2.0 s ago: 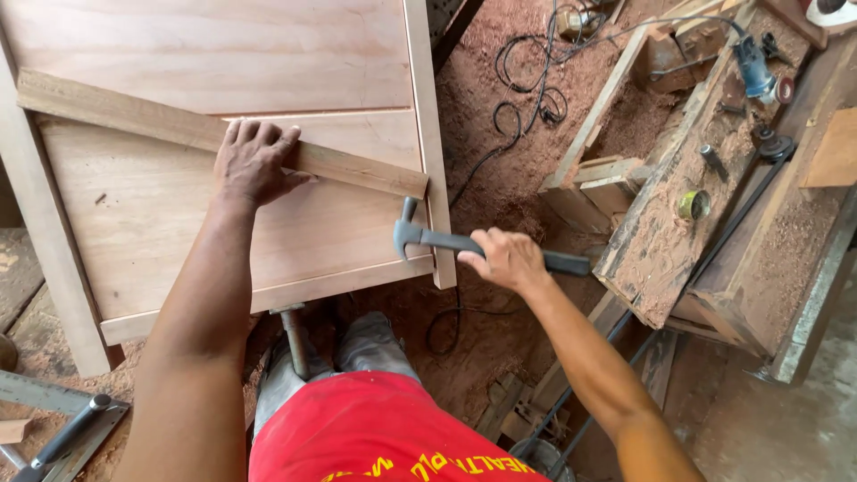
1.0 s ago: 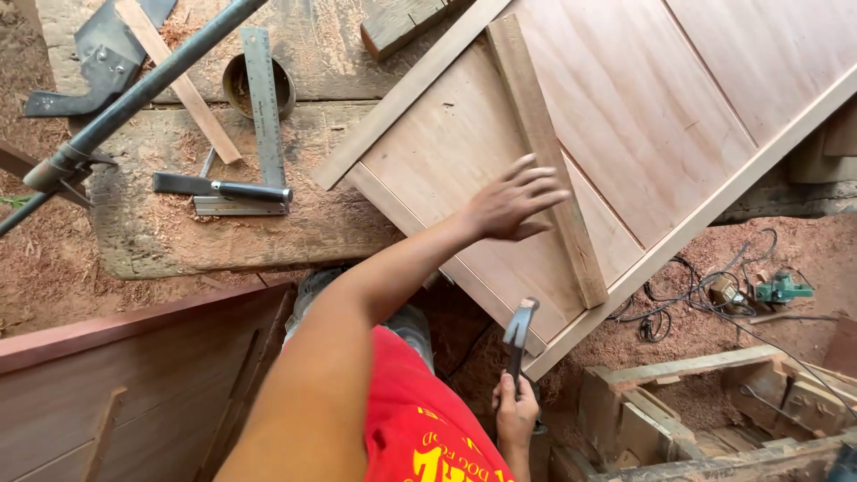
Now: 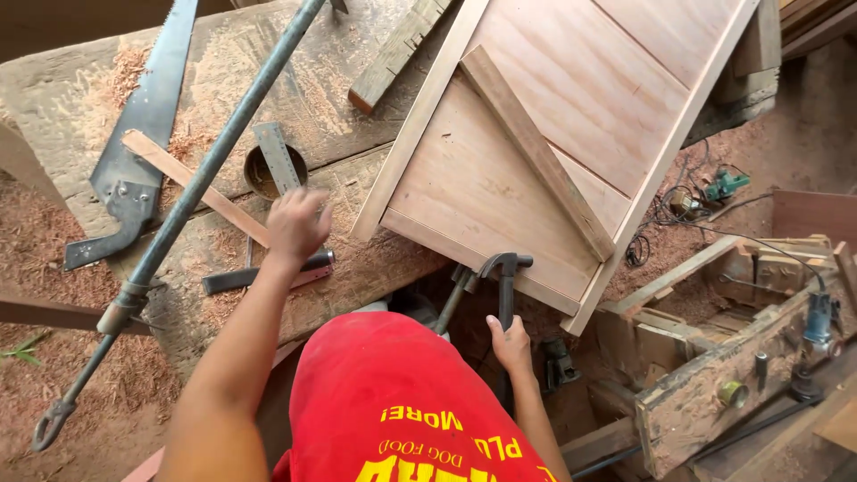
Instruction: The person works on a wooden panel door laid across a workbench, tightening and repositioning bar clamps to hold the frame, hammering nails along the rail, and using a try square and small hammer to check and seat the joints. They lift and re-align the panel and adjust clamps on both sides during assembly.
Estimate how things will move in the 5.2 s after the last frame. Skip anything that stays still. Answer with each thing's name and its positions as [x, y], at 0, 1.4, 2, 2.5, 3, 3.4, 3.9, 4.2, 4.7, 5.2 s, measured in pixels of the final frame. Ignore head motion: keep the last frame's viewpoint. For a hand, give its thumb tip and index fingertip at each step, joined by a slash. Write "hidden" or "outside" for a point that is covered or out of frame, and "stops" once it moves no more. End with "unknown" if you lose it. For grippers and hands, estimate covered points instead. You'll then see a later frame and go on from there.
claw hammer with dark handle: [506, 305] [501, 293] [500, 292] [499, 293] [500, 292] [502, 290] [518, 273] [552, 247] [565, 235] [532, 224]
black-handled chisel: [261, 274] [278, 248] [343, 177] [380, 179] [410, 179] [408, 176] [407, 171] stops
left hand: [330, 202]/[325, 199] [300, 260]/[295, 237] [376, 203]/[369, 180] [407, 191]/[410, 171] [419, 189]/[430, 174] [422, 187]/[431, 172] unknown
right hand: [492, 315]/[504, 322] [481, 304]/[493, 308] [482, 303]/[495, 310] [482, 303]/[495, 307] [483, 302]/[494, 307] [483, 300]/[494, 306] [502, 285]/[517, 279] [528, 263]/[568, 233] [536, 266]/[561, 245] [502, 259]/[525, 220]

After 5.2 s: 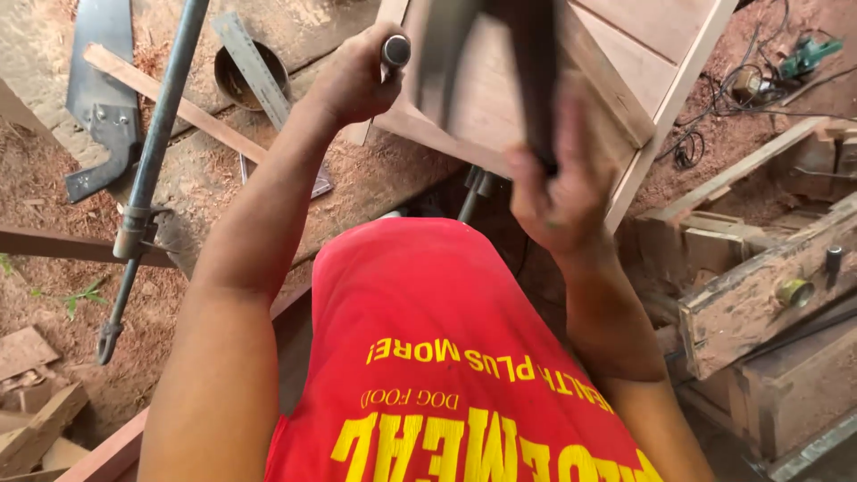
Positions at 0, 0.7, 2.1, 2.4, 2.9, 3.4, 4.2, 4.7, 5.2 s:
claw hammer with dark handle: [536, 94] [504, 171] [613, 79] [443, 102] [438, 76] [522, 187] [542, 207] [542, 189] [597, 90]
black-handled chisel: [392, 58] [359, 35] [388, 38] [387, 40] [386, 44] [385, 49] [388, 14] stops
left hand: [396, 64]/[398, 45] [381, 47]/[376, 26] [392, 49]/[393, 44] [392, 46]/[392, 40] [387, 36]/[393, 20] [395, 44]/[396, 34] [405, 27]/[400, 4] [405, 28]/[402, 7] [404, 23]/[400, 14]
right hand: [501, 150]/[525, 88] [495, 201]/[519, 162] [566, 126]/[625, 70] [461, 141]/[471, 90] [452, 132]/[463, 72] [514, 214]/[539, 177] [527, 230]/[556, 198] [527, 216]/[558, 181] [573, 140]/[632, 86]

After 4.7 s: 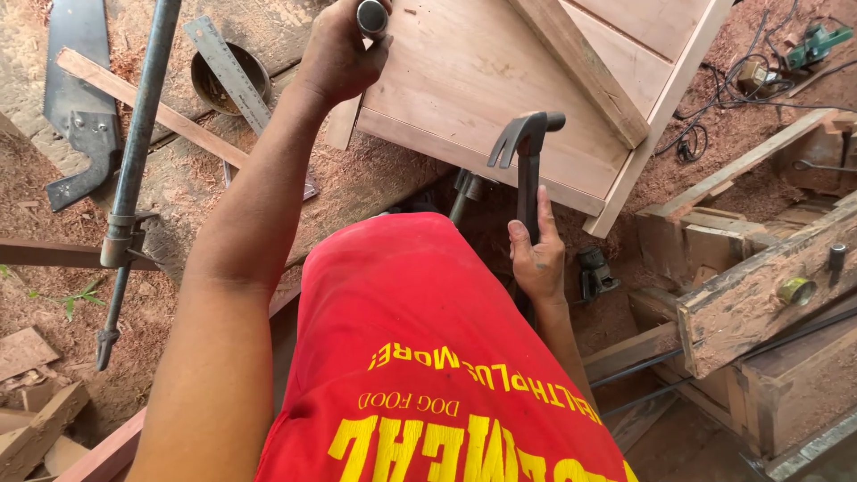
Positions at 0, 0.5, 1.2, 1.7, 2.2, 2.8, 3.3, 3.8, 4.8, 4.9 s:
claw hammer with dark handle: [528, 194] [574, 96] [592, 62] [519, 136] [540, 200] [538, 196] [540, 167] [506, 97] [501, 179] [503, 195]
black-handled chisel: [371, 23] [374, 19] [382, 17] outside outside [382, 11] [383, 18] hidden outside outside
left hand: [389, 34]/[386, 13] [389, 30]/[385, 21] [392, 29]/[387, 9] outside [393, 15]/outside [399, 22]/outside [398, 28]/[392, 21] unknown
right hand: [513, 221]/[544, 187] [553, 145]/[609, 91] [515, 113]/[587, 48] [506, 180]/[536, 131] [525, 225]/[557, 190] [523, 220]/[556, 184] [526, 200]/[563, 161] [496, 135]/[543, 79] [496, 219]/[521, 179] [499, 233]/[523, 197]

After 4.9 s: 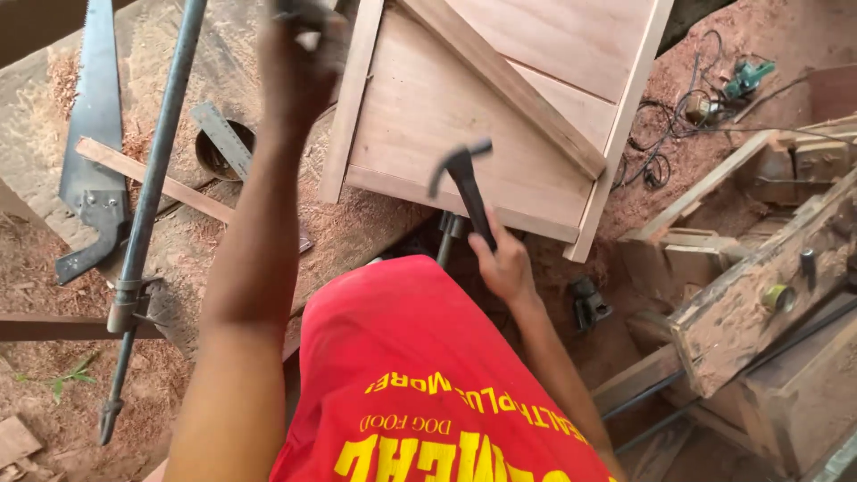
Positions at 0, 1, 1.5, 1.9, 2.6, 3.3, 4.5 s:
claw hammer with dark handle: [473, 204] [461, 245] [444, 221] [446, 198] [456, 208] [453, 242] [428, 201]
black-handled chisel: [311, 21] [235, 277] [263, 290] [261, 293] [261, 198] [301, 113] [322, 170]
left hand: [339, 26]/[329, 20] [269, 245]/[249, 229] [292, 276]/[284, 248] [291, 276]/[282, 253] [285, 200]/[264, 183] [314, 129]/[313, 112] [335, 165]/[338, 150]
right hand: [473, 239]/[491, 204] [454, 269]/[474, 240] [438, 242]/[455, 213] [458, 220]/[468, 197] [463, 227]/[474, 207] [452, 261]/[462, 243] [427, 226]/[439, 186]

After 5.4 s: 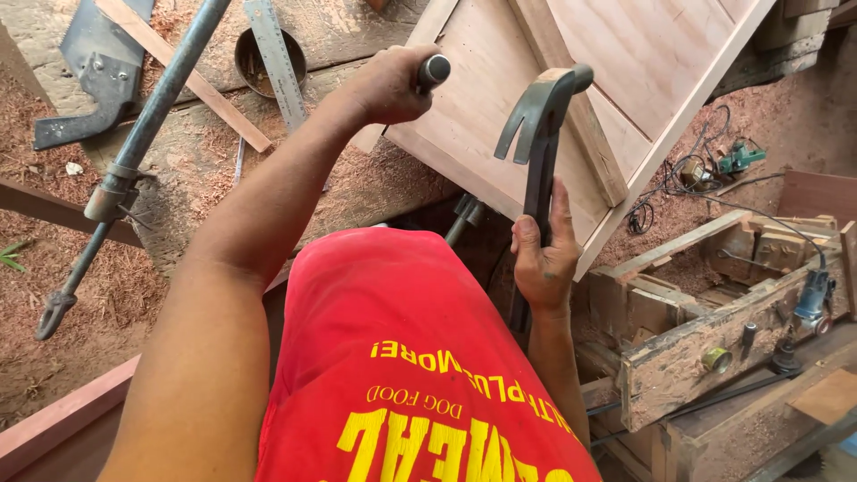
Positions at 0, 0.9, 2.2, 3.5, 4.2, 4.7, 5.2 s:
claw hammer with dark handle: [540, 181] [520, 157] [540, 195] [461, 136] [534, 229] [534, 232] [570, 197]
black-handled chisel: [427, 74] [424, 79] [415, 65] hidden outside outside [472, 6]
left hand: [422, 88]/[436, 74] [421, 93]/[430, 78] [422, 83]/[427, 71] [427, 91]/[433, 75] [463, 10]/outside [478, 20]/outside [477, 26]/[484, 5]
right hand: [524, 217]/[558, 177] [507, 193]/[536, 156] [522, 227]/[554, 195] [464, 183]/[484, 140] [512, 249]/[522, 242] [513, 252]/[524, 241] [545, 220]/[563, 208]

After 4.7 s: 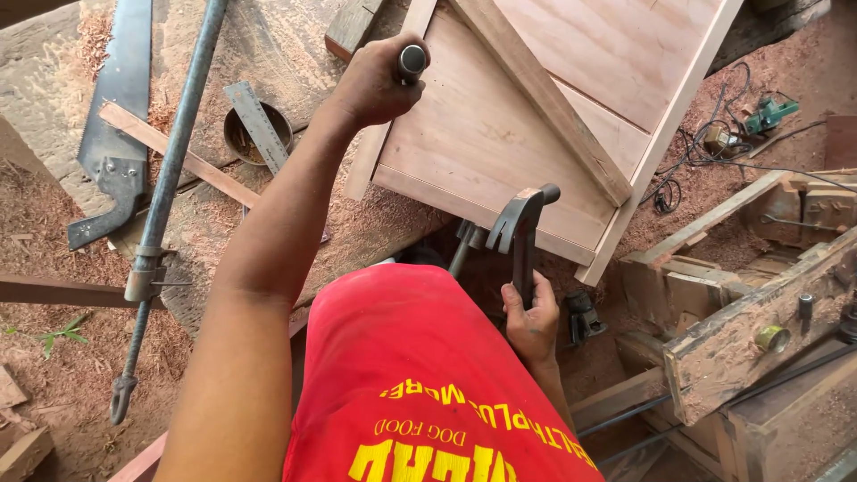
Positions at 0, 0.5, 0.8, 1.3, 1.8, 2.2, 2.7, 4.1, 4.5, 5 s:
claw hammer with dark handle: [524, 262] [546, 230] [569, 189] [678, 195] [501, 145] [567, 132] [634, 145] [551, 128] [493, 211] [502, 249]
black-handled chisel: [408, 64] [412, 70] [424, 68] [421, 68] [416, 60] [426, 37] [434, 47] [425, 66] [390, 125] [272, 270]
left hand: [420, 81]/[422, 61] [421, 86]/[422, 67] [421, 78]/[430, 65] [425, 78]/[430, 62] [422, 75]/[423, 63] [431, 46]/[436, 25] [432, 57]/[438, 45] [427, 77]/[434, 59] [405, 106]/[404, 89] [320, 230]/[308, 209]
right hand: [506, 287]/[516, 272] [525, 257]/[542, 241] [541, 225]/[566, 194] [590, 209]/[622, 190] [492, 188]/[517, 143] [547, 179]/[594, 130] [588, 188]/[669, 140] [523, 172]/[577, 121] [484, 234]/[507, 201] [493, 264]/[515, 240]

